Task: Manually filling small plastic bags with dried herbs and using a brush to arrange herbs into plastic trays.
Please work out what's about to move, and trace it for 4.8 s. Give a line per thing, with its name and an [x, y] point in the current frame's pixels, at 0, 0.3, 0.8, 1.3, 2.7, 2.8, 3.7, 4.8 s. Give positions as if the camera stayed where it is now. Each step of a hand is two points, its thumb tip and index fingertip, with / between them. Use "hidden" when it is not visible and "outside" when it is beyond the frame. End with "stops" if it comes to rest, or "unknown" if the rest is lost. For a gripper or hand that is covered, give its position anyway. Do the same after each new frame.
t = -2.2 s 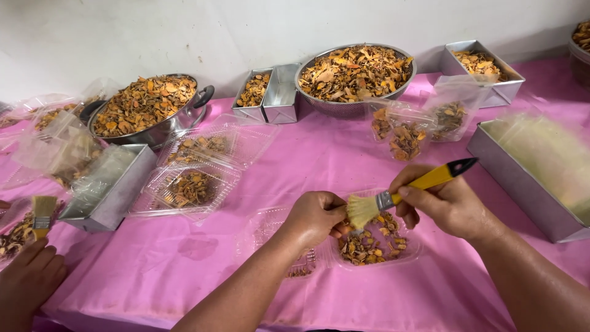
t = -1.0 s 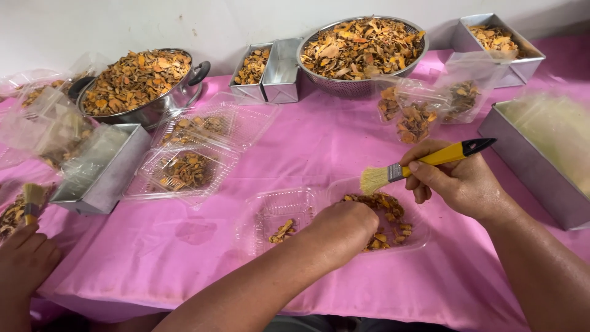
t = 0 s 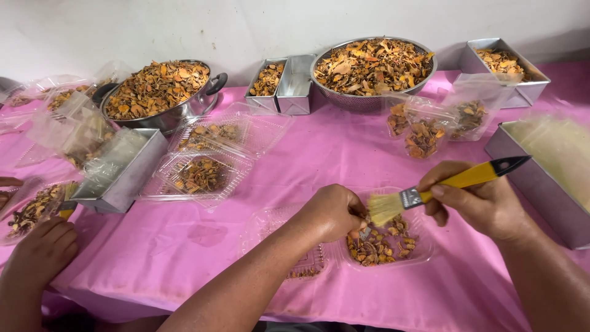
yellow-handled paintbrush: [441, 186] [435, 197] [427, 196] [438, 183] [446, 174] [453, 175] [457, 173] [444, 183]
left hand: [362, 225]/[366, 225] [362, 227]/[363, 206] [360, 225]/[366, 190] [286, 241]/[288, 240] [371, 234]/[369, 237] [372, 232]/[373, 233] [365, 211]/[366, 209] [270, 237]/[281, 243]
right hand: [432, 193]/[418, 194] [423, 203]/[412, 203] [424, 196]/[410, 199] [428, 183]/[418, 185] [437, 174]/[424, 173] [445, 177]/[430, 174] [449, 176]/[435, 173] [437, 182]/[424, 184]

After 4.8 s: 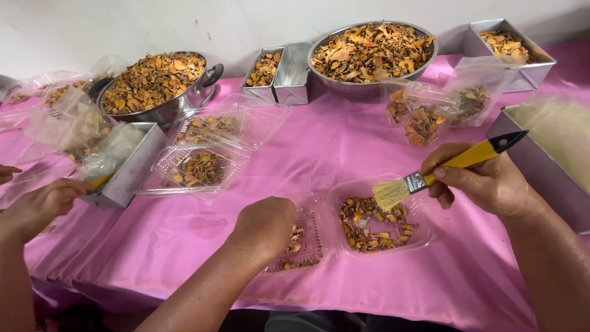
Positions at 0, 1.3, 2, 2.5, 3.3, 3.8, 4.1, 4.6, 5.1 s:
yellow-handled paintbrush: [444, 172] [432, 170] [455, 158] [435, 172] [439, 164] [448, 158] [456, 151] [464, 142] [466, 144]
open clear plastic clamshell tray: [330, 225] [343, 196] [340, 203] stops
left hand: [269, 230]/[280, 235] [383, 205]/[384, 195] [374, 192]/[380, 180] [365, 189]/[367, 178] [307, 213]/[308, 195] [296, 219]/[308, 220] [321, 205]/[327, 210] [386, 206]/[391, 210] [376, 196]/[385, 193]
right hand: [437, 171]/[424, 173] [428, 179]/[424, 188] [441, 159]/[432, 161] [426, 173]/[416, 178] [427, 166]/[418, 166] [435, 160]/[425, 160] [442, 152]/[434, 150] [452, 141]/[442, 138] [452, 144]/[441, 141]

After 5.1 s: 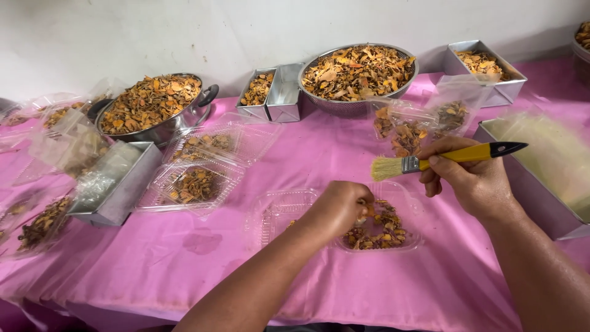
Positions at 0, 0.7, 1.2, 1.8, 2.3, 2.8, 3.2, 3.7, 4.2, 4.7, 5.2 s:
yellow-handled paintbrush: [444, 159] [401, 202] [413, 195] [410, 194] [418, 184] [418, 181] [417, 181] [421, 176] [423, 174] [422, 173] [439, 163]
left hand: [366, 209]/[374, 206] [349, 211]/[349, 197] [346, 214]/[348, 192] [346, 210]/[344, 185] [348, 210]/[349, 191] [332, 201]/[331, 186] [280, 225]/[292, 221] [274, 229]/[286, 229] [355, 239]/[358, 247] [362, 241]/[363, 240] [369, 223]/[374, 216]
right hand: [432, 158]/[422, 156] [395, 205]/[386, 207] [404, 202]/[391, 200] [403, 204]/[389, 203] [418, 185]/[404, 186] [414, 184]/[403, 189] [411, 183]/[400, 187] [413, 178]/[403, 182] [413, 175]/[402, 179] [412, 174]/[402, 178] [430, 165]/[418, 164]

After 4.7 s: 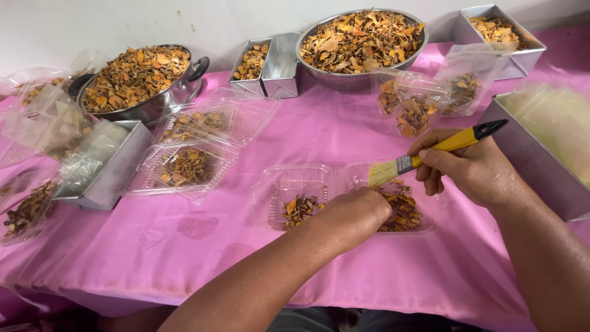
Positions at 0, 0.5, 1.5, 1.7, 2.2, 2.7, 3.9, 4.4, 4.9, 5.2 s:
yellow-handled paintbrush: [433, 152] [455, 141] [450, 150] [445, 154] [439, 154] [432, 158] [431, 152] [428, 154] [443, 143] [424, 171]
left hand: [366, 225]/[367, 224] [373, 206]/[378, 199] [358, 181]/[360, 170] [360, 183]/[360, 171] [299, 208]/[303, 203] [336, 218]/[321, 228] [379, 216]/[385, 223] [382, 217]/[386, 218] [376, 197]/[378, 192] [349, 181]/[350, 171]
right hand: [422, 153]/[411, 158] [444, 143]/[430, 142] [439, 154]/[425, 154] [438, 156]/[422, 156] [429, 152]/[417, 154] [423, 159]/[412, 159] [419, 154]/[409, 154] [416, 155]/[406, 155] [429, 145]/[417, 143] [417, 168]/[405, 171]

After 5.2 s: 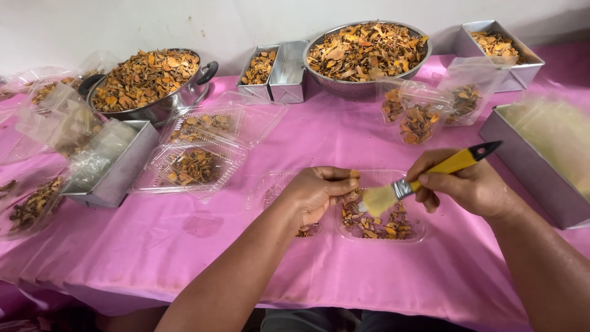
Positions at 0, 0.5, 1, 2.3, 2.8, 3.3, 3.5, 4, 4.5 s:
yellow-handled paintbrush: [428, 178] [437, 179] [437, 175] [421, 172] [416, 175] [412, 176] [413, 175] [423, 167] [432, 175]
left hand: [354, 187]/[355, 177] [356, 189]/[356, 182] [353, 190]/[352, 181] [339, 217]/[343, 222] [352, 230]/[365, 221] [383, 217]/[368, 218] [378, 221]/[366, 215] [362, 210]/[366, 215] [356, 197]/[363, 190]
right hand: [422, 176]/[410, 178] [434, 178]/[415, 180] [431, 177]/[414, 178] [411, 177]/[400, 175] [411, 185]/[397, 183] [408, 185]/[394, 183] [408, 184]/[394, 183] [413, 170]/[403, 169] [423, 176]/[411, 176]

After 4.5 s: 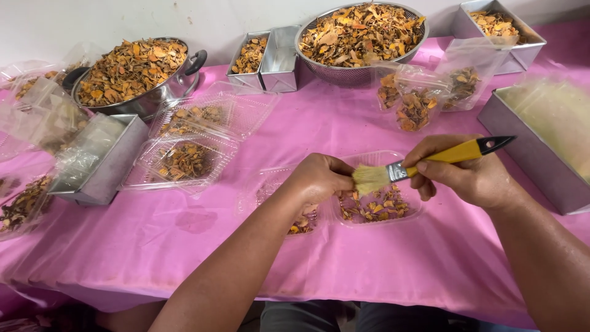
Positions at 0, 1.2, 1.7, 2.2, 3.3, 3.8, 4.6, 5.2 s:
yellow-handled paintbrush: [430, 162] [442, 150] [434, 147] [430, 151] [412, 158] [444, 140] [429, 151] [437, 149]
left hand: [352, 187]/[359, 179] [349, 170]/[350, 167] [318, 190]/[322, 188] [279, 205]/[286, 209] [375, 218]/[363, 213] [365, 199]/[371, 191] [353, 177]/[355, 170] [358, 180]/[357, 172]
right hand: [420, 164]/[408, 164] [435, 153]/[418, 151] [421, 147]/[409, 147] [417, 152]/[406, 152] [403, 160]/[394, 164] [431, 143]/[419, 140] [423, 154]/[409, 154] [431, 150]/[417, 151]

